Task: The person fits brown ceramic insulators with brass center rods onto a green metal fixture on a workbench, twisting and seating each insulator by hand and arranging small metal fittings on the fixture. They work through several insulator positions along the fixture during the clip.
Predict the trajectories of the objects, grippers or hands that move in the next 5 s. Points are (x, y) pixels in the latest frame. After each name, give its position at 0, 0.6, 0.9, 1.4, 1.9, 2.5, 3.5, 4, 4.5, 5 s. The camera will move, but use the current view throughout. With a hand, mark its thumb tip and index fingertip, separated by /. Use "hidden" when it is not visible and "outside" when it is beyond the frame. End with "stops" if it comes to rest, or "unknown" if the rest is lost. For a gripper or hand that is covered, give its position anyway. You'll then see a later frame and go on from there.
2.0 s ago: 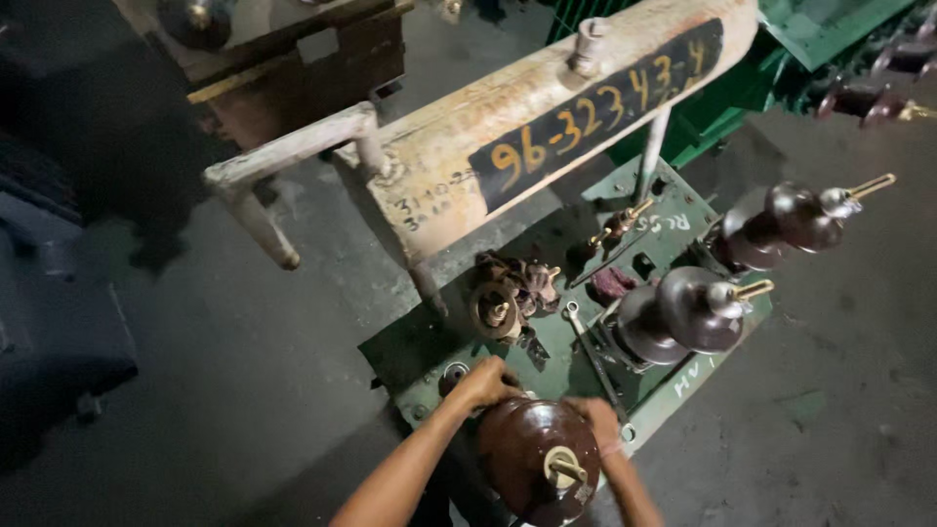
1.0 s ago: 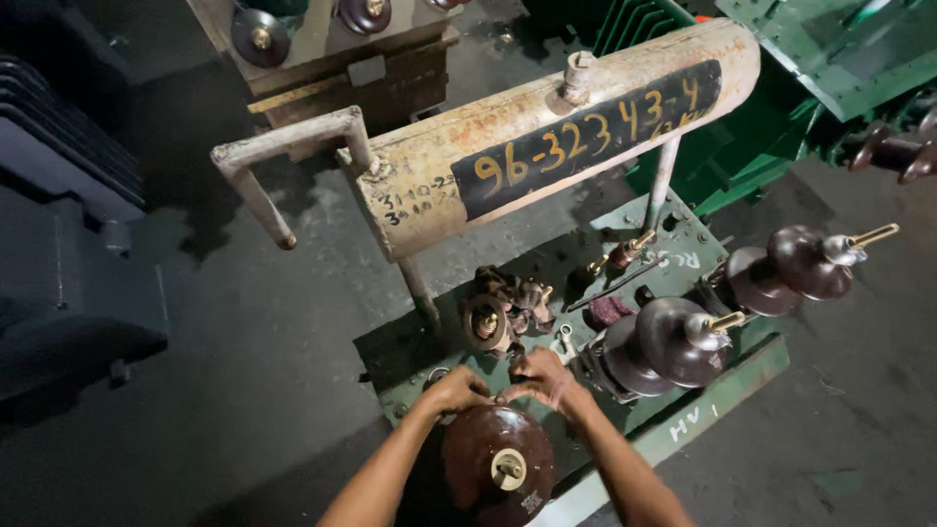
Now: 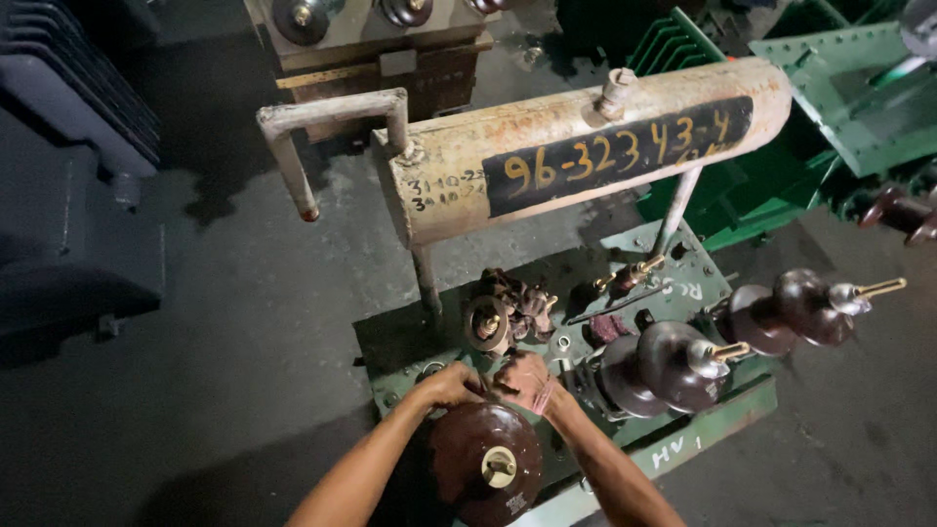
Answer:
silver open-ended wrench: (515, 372) (552, 413) (513, 389) (518, 382) (548, 428) (555, 445) (535, 388) (550, 388) (536, 384) (512, 376)
left hand: (492, 406)/(490, 396) (493, 414)/(491, 404) (493, 417)/(490, 407) (491, 425)/(483, 414) (497, 415)/(492, 405) stops
right hand: (488, 384)/(505, 385) (508, 397)/(518, 413) (485, 395)/(503, 398) (490, 391)/(505, 388) (499, 392)/(512, 398) (519, 401)/(530, 415) (499, 384)/(515, 385) (508, 378)/(521, 388) (495, 382)/(508, 390) (490, 387)/(499, 377)

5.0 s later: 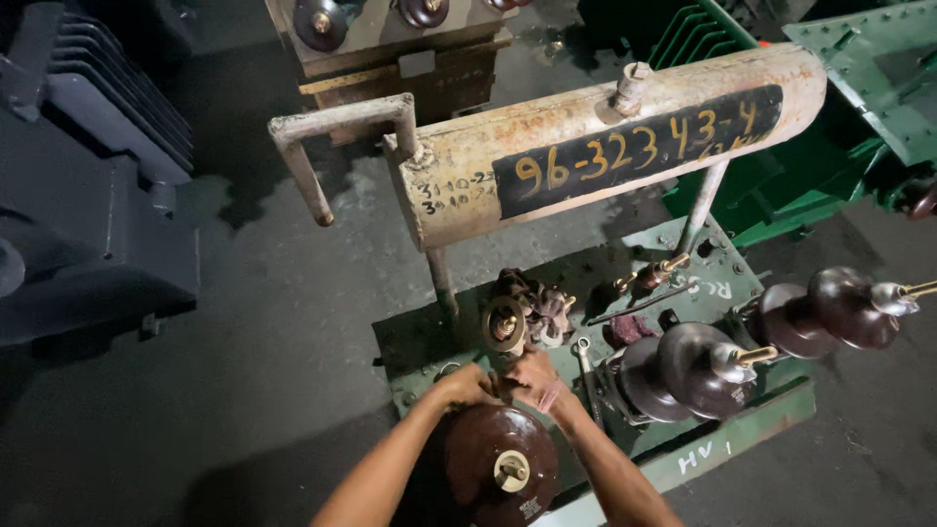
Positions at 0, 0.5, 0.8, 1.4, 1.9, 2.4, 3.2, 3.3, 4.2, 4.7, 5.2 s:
silver open-ended wrench: (521, 375) (530, 371) (561, 416) (559, 392) (535, 378) (605, 493) outside outside outside stops
left hand: (509, 411)/(501, 401) (509, 407)/(501, 397) (507, 406)/(506, 395) (506, 405)/(503, 396) (507, 406)/(505, 399) (486, 414)/(464, 407) (416, 406)/(417, 384) (401, 396)/(398, 382) (382, 373)/(377, 369) (377, 367)/(375, 361) (375, 368)/(374, 360)
right hand: (498, 385)/(508, 376) (505, 399)/(511, 387) (521, 383)/(530, 388) (526, 382)/(533, 391) (511, 386)/(520, 384) (597, 458)/(595, 479) outside outside outside stops

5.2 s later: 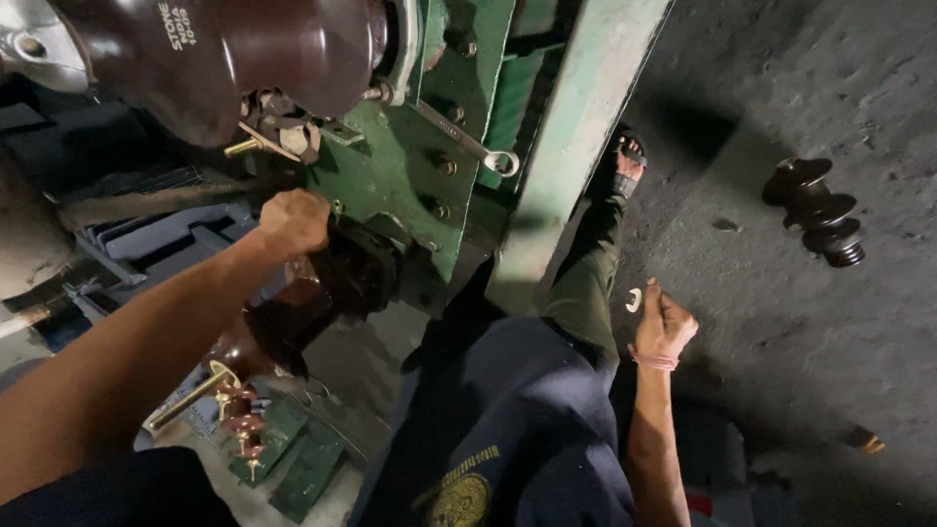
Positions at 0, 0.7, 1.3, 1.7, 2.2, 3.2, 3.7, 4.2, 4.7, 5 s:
silver open-ended wrench: (650, 310) (645, 312) (663, 304) (747, 308) (804, 134) outside outside outside outside outside
left hand: (311, 235)/(311, 226) (303, 245)/(302, 245) (333, 225)/(336, 214) (358, 181)/(359, 178) (382, 227)/(384, 223) (394, 212)/(387, 209) (391, 181)/(382, 179) (397, 169)/(386, 167) (379, 161)/(371, 162) (389, 179)/(382, 173)
right hand: (655, 281)/(649, 313) (648, 280)/(648, 313) (662, 275)/(660, 301) (742, 275)/(742, 290) (778, 84)/(792, 115) outside outside outside outside outside

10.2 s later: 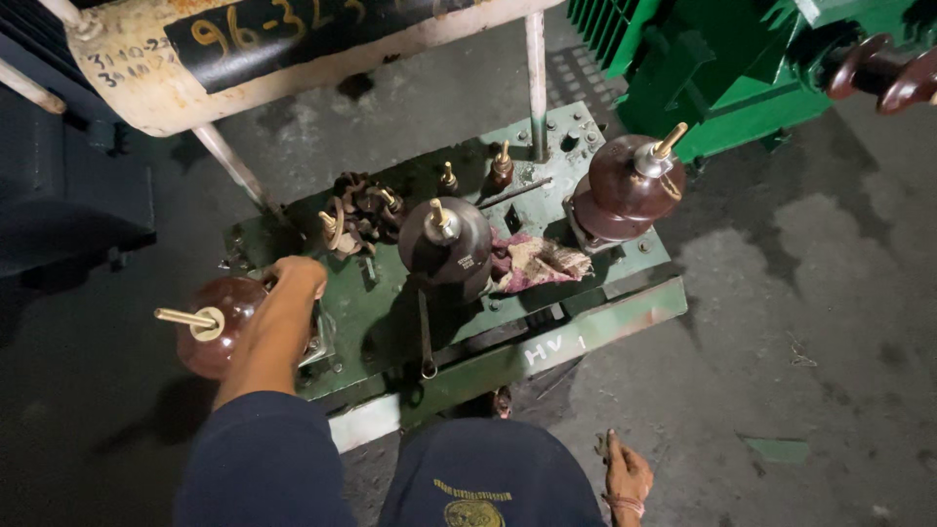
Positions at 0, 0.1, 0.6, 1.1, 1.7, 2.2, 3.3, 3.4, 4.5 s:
silver open-ended wrench: (612, 460) (607, 460) (606, 457) (603, 445) (593, 459) (575, 472) (571, 480) (568, 481) (406, 355)
left hand: (312, 299)/(311, 291) (319, 280)/(316, 274) (319, 300)/(315, 289) (313, 300)/(312, 288) (309, 317)/(311, 300) (301, 325)/(302, 308) (294, 321)/(291, 310) (292, 322)/(291, 308) (243, 356)/(243, 339)
right hand: (611, 431)/(610, 446) (607, 429)/(608, 441) (604, 428)/(604, 441) (602, 418)/(601, 429) (585, 427)/(584, 445) (571, 437)/(567, 463) (562, 452)/(567, 473) (558, 452)/(562, 473) (383, 348)/(398, 357)

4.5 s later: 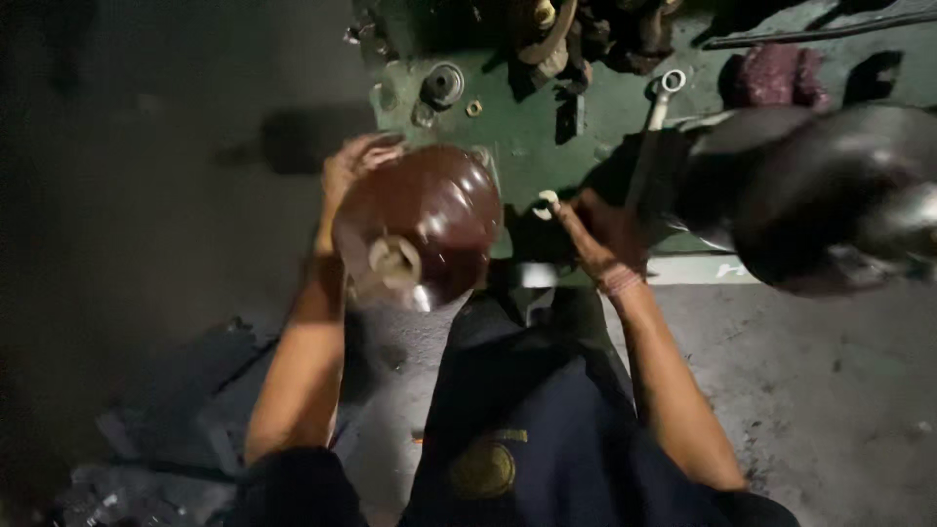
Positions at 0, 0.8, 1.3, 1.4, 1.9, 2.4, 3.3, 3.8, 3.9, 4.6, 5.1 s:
silver open-ended wrench: (586, 224) (564, 138) (587, 162) (571, 146) (572, 137) (562, 123) (568, 137) (562, 125) (559, 128) (545, 202) (547, 204)
left hand: (383, 168)/(382, 142) (482, 196)/(505, 166) (484, 188)/(510, 163) (484, 188)/(508, 162) (484, 187)/(510, 159) (485, 188)/(509, 156) (482, 183)/(506, 153) stops
right hand: (559, 209)/(571, 219) (518, 180)/(550, 164) (541, 184)/(575, 186) (522, 179)/(567, 173) (526, 171)/(555, 160) (523, 160)/(550, 145) (523, 166)/(556, 155) (516, 162)/(551, 149) (505, 165)/(550, 158) (513, 167)/(536, 174) (514, 174)/(546, 189)

